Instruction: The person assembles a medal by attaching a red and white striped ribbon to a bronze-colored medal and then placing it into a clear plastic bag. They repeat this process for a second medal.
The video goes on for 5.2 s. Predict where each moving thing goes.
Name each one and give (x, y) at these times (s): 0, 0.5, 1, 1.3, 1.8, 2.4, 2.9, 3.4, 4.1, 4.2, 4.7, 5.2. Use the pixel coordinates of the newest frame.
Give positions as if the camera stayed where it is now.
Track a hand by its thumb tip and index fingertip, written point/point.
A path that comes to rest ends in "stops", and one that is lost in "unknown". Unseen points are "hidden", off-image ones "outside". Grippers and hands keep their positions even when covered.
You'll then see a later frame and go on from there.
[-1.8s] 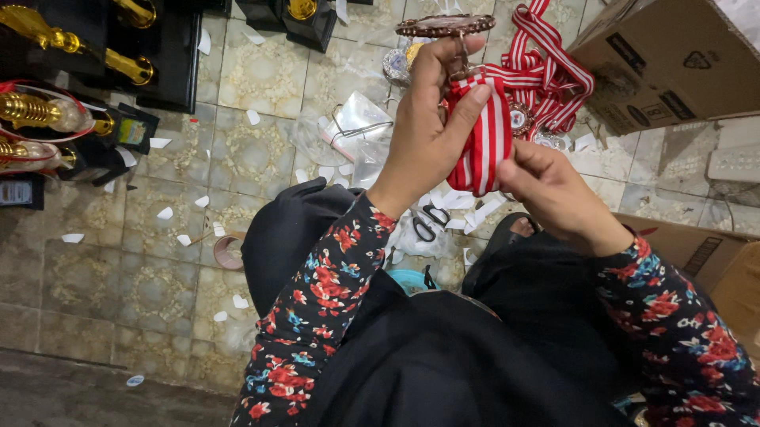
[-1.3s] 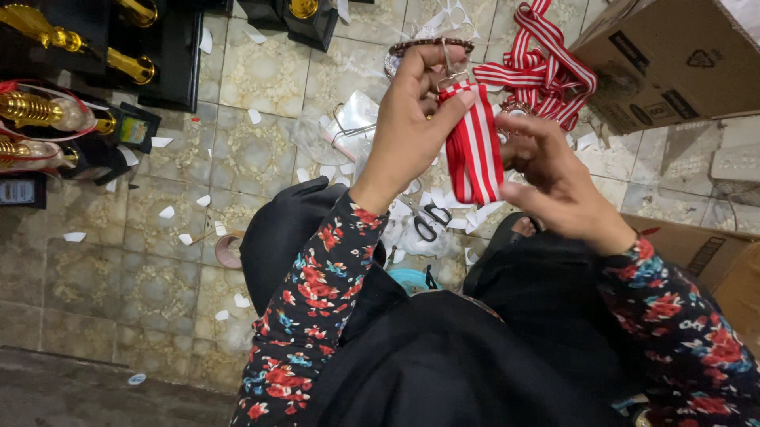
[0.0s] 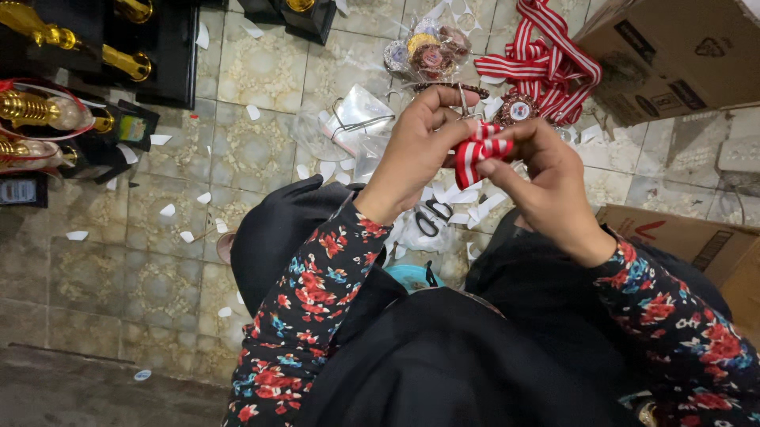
bronze medal with red and white striped ribbon: (473, 133) (479, 126) (489, 132) (484, 132) (485, 133) (480, 117) (489, 118) (491, 141) (494, 140) (495, 138) (513, 130) (490, 159)
left hand: (477, 121)/(474, 101) (493, 144)/(481, 90) (493, 154)/(500, 94) (492, 153)/(496, 99) (498, 156)/(508, 108) (471, 116)/(474, 105) (425, 103)/(451, 34) (468, 145)/(486, 103) (494, 135)/(492, 110) (493, 132)/(490, 106) (442, 129)/(434, 41) (501, 174)/(497, 159)
right hand: (486, 165)/(493, 146) (501, 146)/(502, 143) (508, 148)/(528, 140) (499, 152)/(513, 144) (496, 202)/(481, 175) (484, 233)/(462, 216) (562, 152)/(558, 131) (510, 169)/(490, 151) (509, 155)/(537, 87) (499, 163)/(519, 87) (507, 150)/(513, 107) (492, 182)/(506, 90)

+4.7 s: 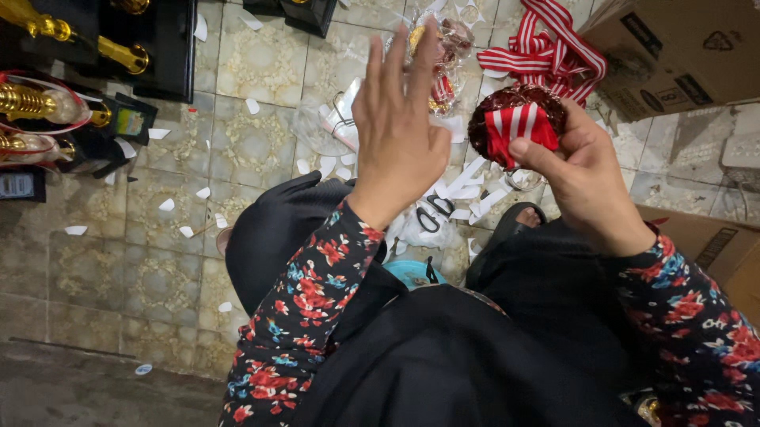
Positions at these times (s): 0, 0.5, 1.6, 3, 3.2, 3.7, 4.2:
bronze medal with red and white striped ribbon: (517, 126) (493, 155) (301, 64) (297, 49) (297, 48) (337, 65) (437, 122)
clear plastic bag: hidden hidden hidden (375, 147) (376, 142) (427, 70) (450, 141)
left hand: (445, 124)/(437, 34) (505, 170)/(500, 155) (304, 67)/(298, 45) (300, 53)/(299, 42) (300, 52)/(299, 38) (337, 72)/(337, 60) (436, 119)/(438, 111)
right hand: (511, 146)/(517, 102) (495, 178)/(511, 84) (397, 165)/(407, 139) (397, 145)/(397, 143) (396, 140)/(397, 141) (427, 92)/(433, 94) (423, 170)/(426, 162)

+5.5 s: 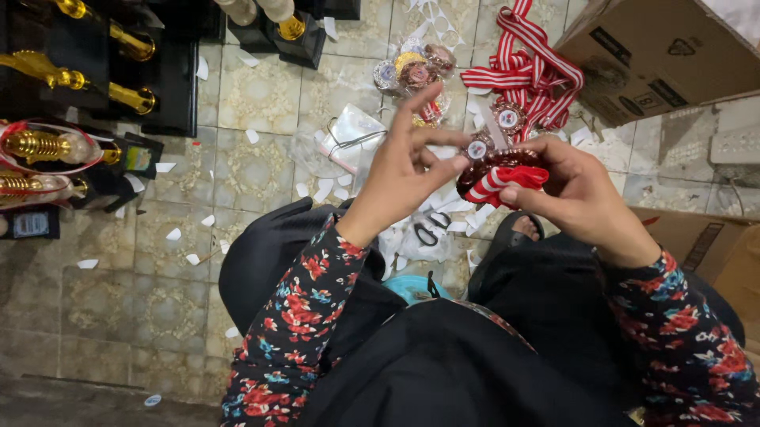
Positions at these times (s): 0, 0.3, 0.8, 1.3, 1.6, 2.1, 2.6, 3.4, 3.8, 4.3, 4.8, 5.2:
bronze medal with red and white striped ribbon: (501, 177) (525, 169) (551, 137) (522, 179) (521, 167) (525, 148) (525, 134) (518, 139) (534, 134) (535, 156) (494, 191) (492, 189)
clear plastic bag: (477, 136) (472, 147) (477, 144) (471, 165) (465, 115) (446, 87) (442, 117) (460, 93) (447, 82) (445, 86) (457, 88) (453, 86)
left hand: (465, 162)/(448, 104) (459, 150)/(463, 153) (468, 165)/(462, 150) (411, 111)/(435, 98) (457, 191)/(472, 108) (443, 116)/(442, 106) (429, 104)/(465, 91) (474, 131)/(480, 119) (458, 124)/(462, 122) (445, 118)/(449, 114) (460, 127)/(465, 119) (466, 125)/(460, 124)
right hand: (505, 194)/(507, 164) (528, 191)/(526, 149) (541, 147)/(548, 120) (517, 187)/(507, 172) (524, 185)/(530, 153) (523, 164)/(534, 131) (528, 145)/(542, 111) (526, 150)/(534, 118) (545, 145)/(550, 111) (549, 162)/(548, 123) (499, 199)/(485, 137) (501, 202)/(488, 143)

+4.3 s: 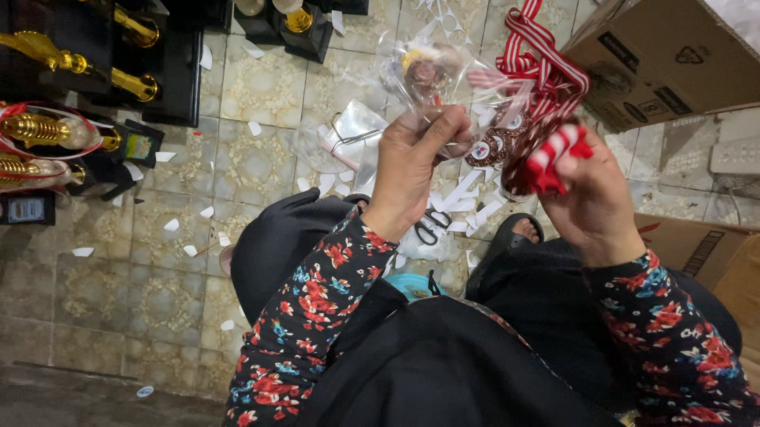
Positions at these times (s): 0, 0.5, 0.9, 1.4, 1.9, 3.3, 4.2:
bronze medal with red and white striped ribbon: (544, 159) (502, 192) (500, 190) (523, 175) (527, 167) (535, 181) (537, 146)
clear plastic bag: (457, 85) (469, 88) (465, 86) (474, 84) (472, 96) (508, 128) (508, 122)
left hand: (456, 117)/(460, 114) (471, 127)/(476, 119) (477, 125)/(470, 124) (483, 137)/(482, 135) (487, 140)/(499, 127) (508, 163)/(505, 158) (490, 149)/(493, 119)
right hand: (558, 166)/(558, 126) (507, 201)/(494, 138) (509, 204)/(497, 144) (530, 185)/(532, 138) (534, 174)/(530, 127) (548, 184)/(539, 135) (543, 147)/(549, 101)

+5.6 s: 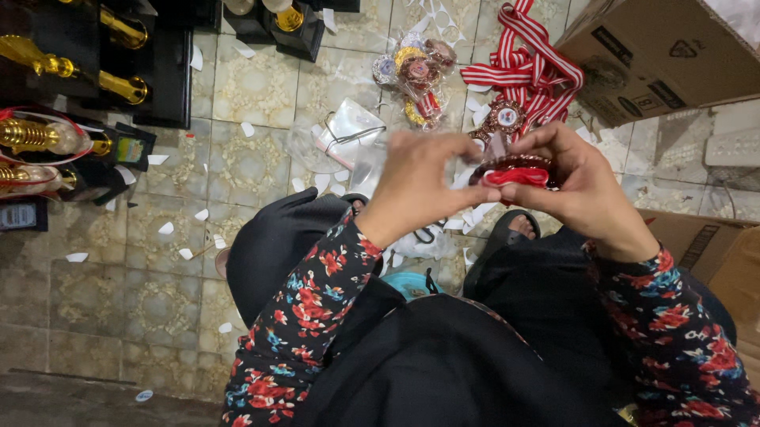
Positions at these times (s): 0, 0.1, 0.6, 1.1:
bronze medal with red and white striped ribbon: (514, 173) (514, 173) (517, 167) (490, 163)
clear plastic bag: (489, 148) (491, 148) (503, 142) (508, 126)
left hand: (503, 195)/(481, 153) (504, 195)/(485, 172) (505, 190)/(497, 158) (506, 166)/(502, 146)
right hand: (508, 192)/(515, 154) (508, 193)/(523, 159) (532, 192)/(527, 129) (530, 154)/(540, 121)

